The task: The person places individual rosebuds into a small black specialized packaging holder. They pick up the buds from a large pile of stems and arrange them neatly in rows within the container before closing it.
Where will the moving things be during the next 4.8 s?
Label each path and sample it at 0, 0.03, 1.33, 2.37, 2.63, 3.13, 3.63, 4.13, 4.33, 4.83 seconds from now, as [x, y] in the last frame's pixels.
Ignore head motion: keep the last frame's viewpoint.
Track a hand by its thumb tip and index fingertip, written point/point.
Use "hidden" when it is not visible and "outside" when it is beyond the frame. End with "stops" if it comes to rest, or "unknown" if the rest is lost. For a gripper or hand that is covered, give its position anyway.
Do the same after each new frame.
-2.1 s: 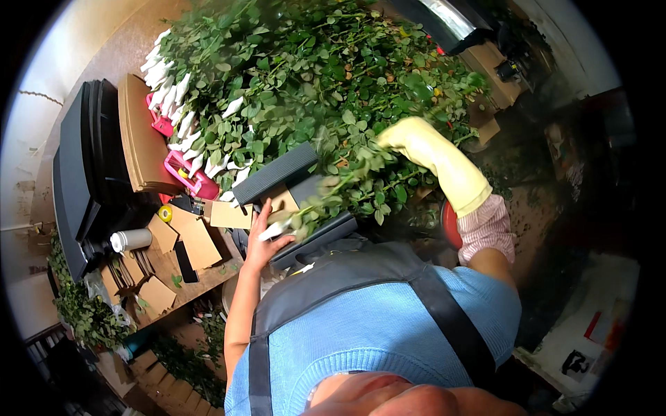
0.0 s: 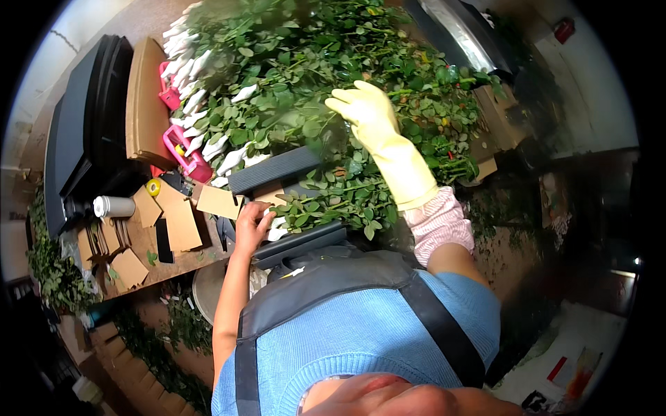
leafy rose stem: [338, 107] [345, 107] [336, 71] [335, 179] [334, 184] hidden hidden hidden hidden hidden
leafy rose stem: hidden hidden hidden hidden hidden [296, 78] [292, 58] [276, 60] hidden hidden
leafy rose stem: hidden hidden hidden hidden hidden hidden hidden hidden [299, 66] [181, 74]
left hand: [273, 214]/[269, 206] [274, 214]/[270, 205] [274, 220]/[271, 211] [260, 208]/[257, 192] [275, 209]/[270, 190] [275, 207]/[272, 195] [276, 210]/[273, 200] stops
right hand: [348, 109]/[334, 101] [357, 109]/[342, 101] [360, 85]/[348, 68] [336, 183]/[337, 178] [356, 174]/[344, 162] [298, 85]/[294, 78] [335, 34]/[327, 33] [286, 52]/[280, 52] [287, 75]/[285, 67] outside

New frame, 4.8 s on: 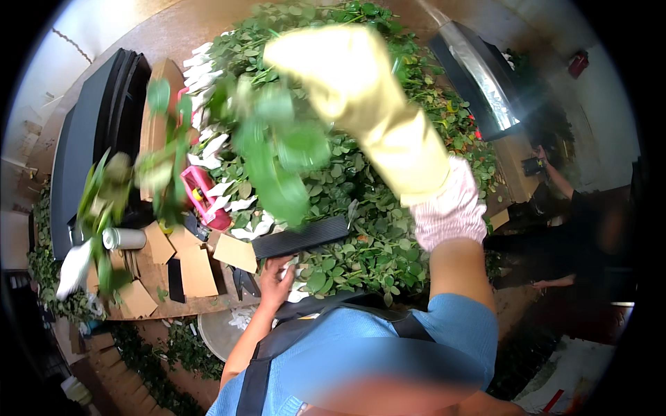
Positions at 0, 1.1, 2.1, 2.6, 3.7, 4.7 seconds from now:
leafy rose stem: [203, 130] [334, 57] [319, 49] [319, 49] hidden hidden
leafy rose stem: hidden hidden [309, 129] [336, 128] [357, 262] [350, 236]
left hand: [293, 268]/[290, 258] [295, 264]/[293, 253] [293, 262]/[290, 252] [290, 256]/[288, 247] [285, 259]/[285, 245] [280, 254]/[272, 255]
right hand: [299, 46]/[290, 36] [316, 112]/[307, 101] [323, 126]/[310, 111] [352, 128]/[350, 114] [310, 268]/[305, 245] [310, 251]/[316, 235]

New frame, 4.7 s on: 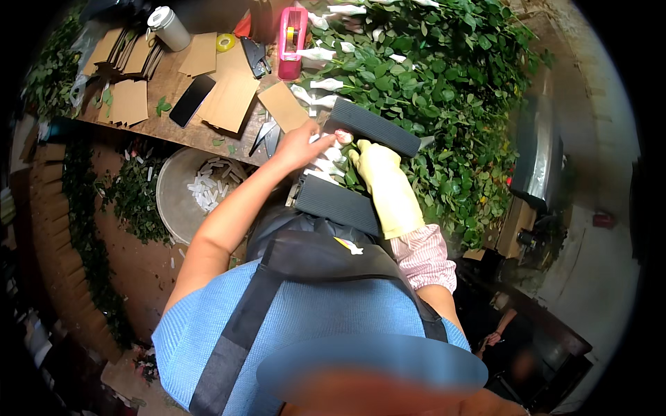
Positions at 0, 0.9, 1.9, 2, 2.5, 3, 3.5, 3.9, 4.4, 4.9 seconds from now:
leafy rose stem: [406, 161] [396, 172] [391, 163] stops
bunch of white bud nets: [325, 140] [328, 147] [292, 159] [275, 161] [304, 167] [311, 168] [237, 193] [215, 185] stops
left hand: [325, 136]/[311, 133] [330, 148]/[316, 149] [290, 136]/[291, 146] [281, 146]/[277, 153] [313, 165]/[307, 175] [326, 170]/[306, 174] [236, 177]/[231, 180] [325, 183]/[315, 138] [323, 185]/[323, 141] [325, 172]/[322, 145]
right hand: [349, 153]/[360, 144] [344, 164]/[356, 152] [344, 179]/[348, 175] [345, 182]/[351, 177] [337, 187]/[338, 181] [344, 189]/[343, 182] [334, 186]/[336, 182] [336, 181]/[339, 181] [337, 176]/[341, 172] [346, 172]/[342, 162]

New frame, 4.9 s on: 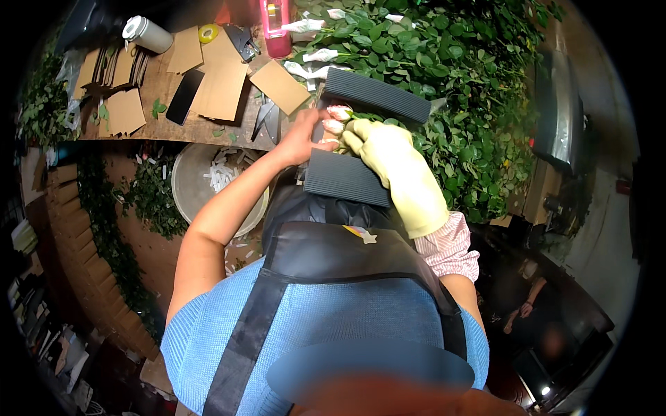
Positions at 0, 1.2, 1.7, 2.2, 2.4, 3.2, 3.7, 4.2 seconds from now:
black corrugated wrapper: [359, 137] [359, 137] [359, 137] [359, 137] [372, 140] [365, 132] [363, 132] [399, 105]
small brown cardboard piece: [279, 86] [279, 86] [279, 86] [279, 86] [279, 86] [279, 86] [279, 86] [284, 69]
leafy rose stem: [404, 132] [395, 139] [390, 141] [401, 130] [401, 130] hidden hidden hidden
left hand: [334, 147]/[329, 119] [330, 125]/[323, 108] [323, 116]/[314, 109] [293, 143]/[293, 137] [322, 164]/[324, 137] [353, 144]/[367, 124] [355, 146]/[370, 119] [365, 129]/[375, 110]
right hand: [356, 145]/[352, 135] [346, 134]/[347, 131] [338, 120]/[340, 116] [423, 212]/[422, 207] [405, 224]/[397, 217] [364, 149]/[370, 133] [349, 141]/[352, 136] [275, 79]/[277, 69]

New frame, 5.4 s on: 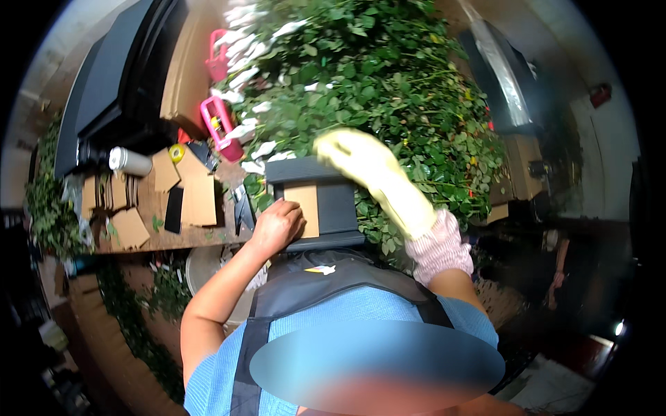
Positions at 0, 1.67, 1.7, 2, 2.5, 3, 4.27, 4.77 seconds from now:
leafy rose stem: hidden [379, 101] [379, 101] [370, 101] [399, 148] [372, 225] [360, 227] [360, 227]
left hand: [302, 221]/[300, 213] [297, 227]/[300, 211] [297, 227]/[300, 212] [301, 229]/[304, 214] [299, 225]/[304, 212] [304, 236]/[307, 212] [297, 228]/[300, 203] [297, 215]/[301, 202]
right hand: [327, 149]/[328, 149] [397, 156]/[390, 148] [387, 142]/[381, 134] [336, 115]/[332, 107] [416, 158]/[404, 146] [401, 228]/[400, 221] [408, 212]/[401, 201] [377, 149]/[371, 141]

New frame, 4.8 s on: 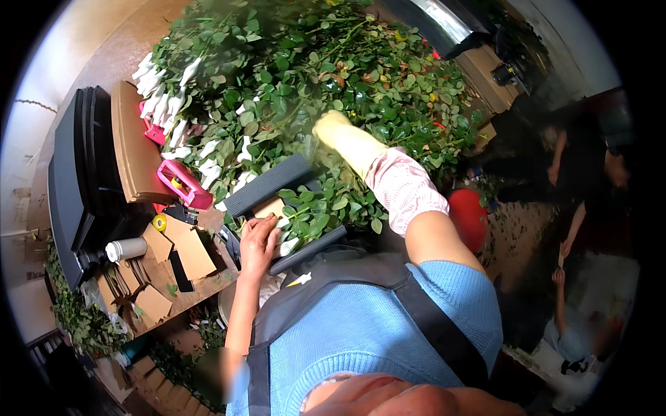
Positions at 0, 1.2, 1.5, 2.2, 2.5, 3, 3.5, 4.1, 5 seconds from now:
leafy rose stem: [321, 131] [331, 187] [331, 187] hidden hidden hidden hidden hidden hidden
leafy rose stem: hidden [290, 108] [294, 115] [333, 173] [316, 176] [317, 173] [317, 171] [316, 184] [310, 183]
bunch of white bud nets: hidden hidden hidden hidden hidden [270, 208] [263, 215] [244, 243] [268, 244]
left hand: [278, 232]/[276, 219] [281, 228]/[268, 207] [281, 227]/[269, 208] [283, 221]/[270, 210] [283, 220]/[267, 202] [259, 213]/[266, 222] [269, 214]/[269, 219] [252, 231]/[250, 241] [272, 235]/[270, 243]
right hand: [326, 134]/[318, 129] [289, 117]/[282, 111] [304, 109]/[301, 110] [368, 166]/[356, 154] [293, 205]/[292, 184] [290, 196]/[298, 189] [288, 201]/[295, 187] [298, 209]/[295, 192] [301, 223]/[300, 220]

